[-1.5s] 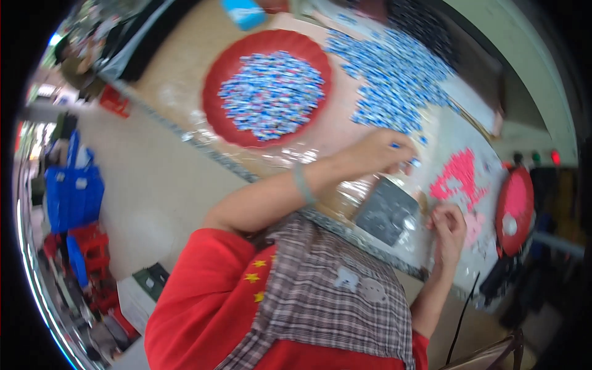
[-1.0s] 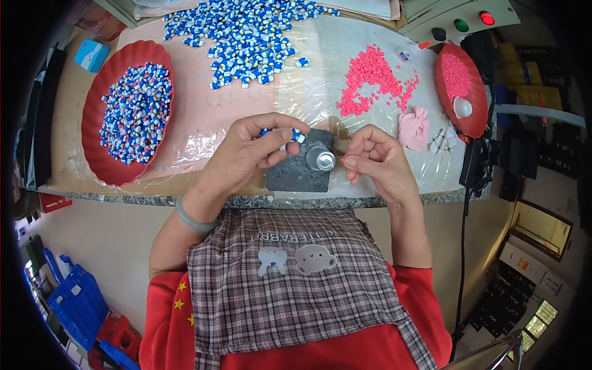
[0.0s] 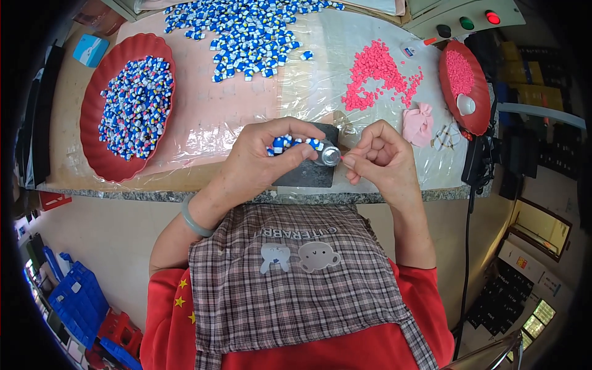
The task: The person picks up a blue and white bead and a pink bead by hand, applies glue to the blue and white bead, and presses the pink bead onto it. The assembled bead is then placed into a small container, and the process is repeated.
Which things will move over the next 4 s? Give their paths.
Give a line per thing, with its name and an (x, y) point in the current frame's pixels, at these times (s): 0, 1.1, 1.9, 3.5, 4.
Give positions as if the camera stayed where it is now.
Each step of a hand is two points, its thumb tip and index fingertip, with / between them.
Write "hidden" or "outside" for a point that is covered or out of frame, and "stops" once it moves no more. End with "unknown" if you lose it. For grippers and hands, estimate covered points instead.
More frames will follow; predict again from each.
bunch of blue and white beads: (294, 144) (316, 156) (117, 94) hidden hidden
blue and white bead: hidden hidden hidden (308, 106) (314, 141)
left hand: (311, 150)/(320, 139) (315, 161)/(329, 146) (125, 89)/(122, 83) (305, 106)/(311, 94) (311, 145)/(316, 130)
right hand: (345, 158)/(362, 146) (331, 153)/(346, 147) (370, 113)/(372, 107) (367, 133)/(368, 130) (357, 154)/(357, 147)

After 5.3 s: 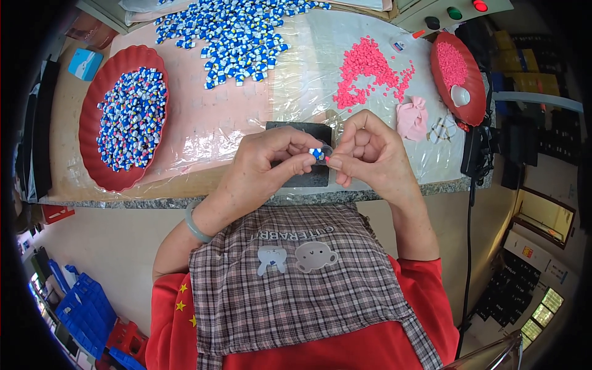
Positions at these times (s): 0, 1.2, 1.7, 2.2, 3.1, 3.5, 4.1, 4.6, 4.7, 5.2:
blue and white bead: (316, 154) (257, 119) (234, 130) (225, 131) (229, 134) (227, 134) (230, 137) (222, 138) (205, 135) (212, 98)
pink bead: (327, 158) (251, 115) (228, 124) (220, 126) (220, 132) (218, 131) (222, 134) (214, 135) (196, 133) hidden
left hand: (311, 158)/(315, 147) (234, 120)/(267, 110) (218, 128)/(245, 120) (212, 131)/(229, 125) (216, 142)/(225, 129) (212, 141)/(224, 127) (214, 141)/(228, 128) (206, 141)/(219, 132) (193, 140)/(200, 127) (231, 88)/(235, 80)
right hand: (332, 160)/(346, 139) (371, 119)/(374, 121) (399, 114)/(404, 113) (363, 130)/(367, 123) (264, 142)/(280, 120) (270, 134)/(290, 117) (272, 132)/(279, 126) (277, 130)/(272, 123) (289, 133)/(278, 132) (323, 179)/(318, 172)

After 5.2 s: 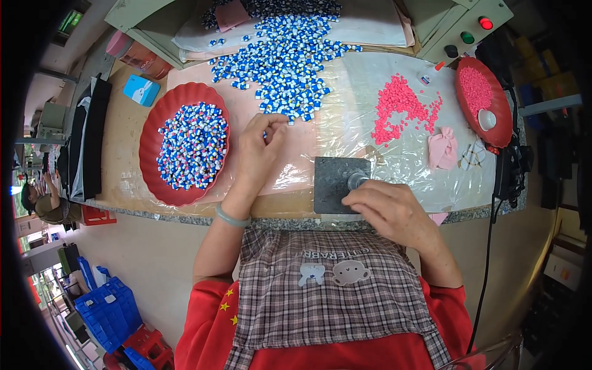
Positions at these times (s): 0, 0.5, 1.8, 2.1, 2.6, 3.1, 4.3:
blue and white bead: (265, 135) hidden hidden hidden (302, 168) (321, 184) hidden
blue and white bead: hidden hidden (317, 154) (323, 159) (329, 164) (352, 182) hidden
pink bead: hidden hidden (382, 179) (374, 189) (370, 191) (361, 187) hidden
left hand: (282, 127)/(284, 120) (293, 121)/(289, 117) (309, 146)/(325, 144) (318, 159)/(327, 150) (323, 166)/(332, 159) (348, 189)/(353, 176) (292, 142)/(302, 137)
right hand: (361, 205)/(356, 199) (400, 149)/(399, 144) (387, 176)/(380, 171) (379, 187)/(380, 172) (373, 190)/(379, 175) (367, 188)/(375, 172) (398, 141)/(404, 137)

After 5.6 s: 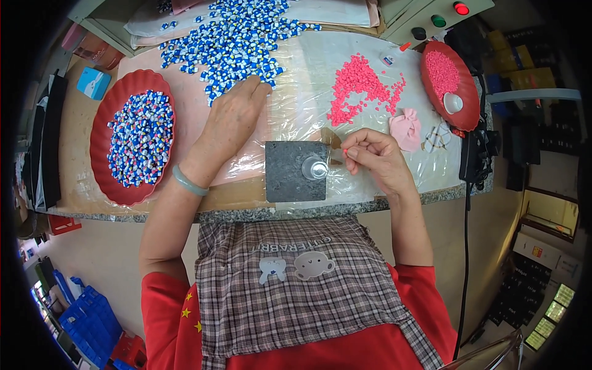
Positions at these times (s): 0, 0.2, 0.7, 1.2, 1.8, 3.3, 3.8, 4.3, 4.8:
blue and white bead: hidden hidden (268, 131) (282, 155) (305, 168) (249, 141) hidden hidden hidden
pink bead: (346, 152) (344, 156) (342, 161) (330, 173) (324, 175) hidden hidden hidden hidden
blue and white bead: hidden hidden hidden hidden hidden hidden hidden (270, 108) (287, 158)
left hand: (262, 101)/(266, 93) (261, 96)/(265, 90) (262, 115)/(273, 123) (277, 151)/(288, 147) (299, 174)/(301, 161) (248, 121)/(255, 125) (268, 91)/(273, 81) (268, 103)/(273, 105) (279, 146)/(290, 147)
right hand: (349, 151)/(344, 147) (348, 155)/(343, 150) (346, 159)/(343, 153) (334, 174)/(344, 159) (330, 174)/(344, 158) (353, 125)/(357, 121) (366, 134)/(366, 129) (359, 134)/(361, 130) (346, 155)/(349, 150)

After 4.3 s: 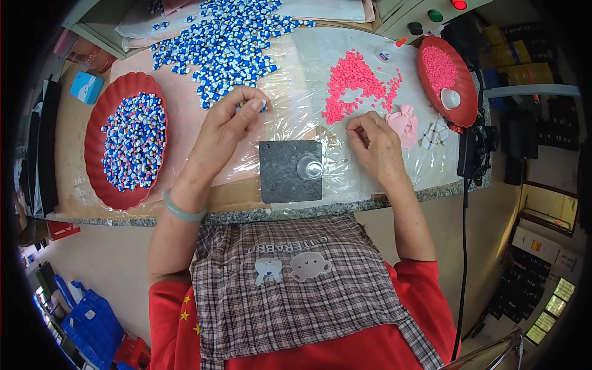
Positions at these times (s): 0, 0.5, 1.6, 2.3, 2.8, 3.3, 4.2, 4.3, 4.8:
blue and white bead: (263, 107) (280, 158) (293, 170) (303, 173) (304, 175) (240, 141) hidden hidden hidden
pink bead: hidden (340, 151) (325, 174) (310, 176) hidden hidden hidden hidden hidden
left hand: (260, 102)/(266, 105) (272, 147)/(284, 147) (289, 175)/(296, 163) (299, 179)/(300, 168) (300, 179)/(304, 168) (227, 129)/(243, 130) (221, 107)/(228, 100) (230, 104)/(234, 95) (242, 96)/(244, 88)
right hand: (355, 132)/(356, 127) (342, 154)/(344, 149) (328, 174)/(336, 158) (316, 177)/(326, 160) (314, 176)/(324, 163) (340, 128)/(341, 122) (342, 135)/(343, 130) (345, 136)/(346, 132) (348, 138)/(347, 132)

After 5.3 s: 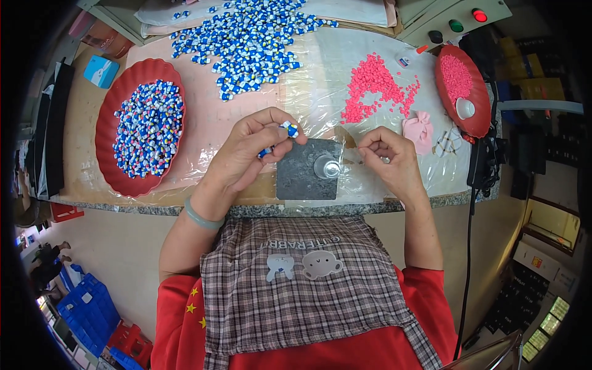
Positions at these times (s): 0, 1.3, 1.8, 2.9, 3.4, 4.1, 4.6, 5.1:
blue and white bead: (290, 129) (306, 152) (323, 165) (314, 156) (241, 142) hidden hidden hidden
pink bead: hidden (340, 173) (332, 170) (318, 157) hidden hidden hidden hidden
pink bead: hidden hidden hidden hidden hidden (369, 140) (358, 154) (342, 172)
left hand: (285, 131)/(296, 124) (302, 154)/(313, 147) (318, 171)/(328, 156) (307, 160)/(316, 151) (229, 120)/(239, 134) (205, 100)/(207, 88) (226, 102)/(231, 94) (250, 118)/(251, 109)
right hand: (363, 149)/(365, 146) (344, 172)/(354, 161) (337, 171)/(351, 158) (349, 145)/(352, 140) (351, 126)/(351, 120) (369, 139)/(364, 132) (363, 152)/(357, 150) (346, 172)/(353, 158)

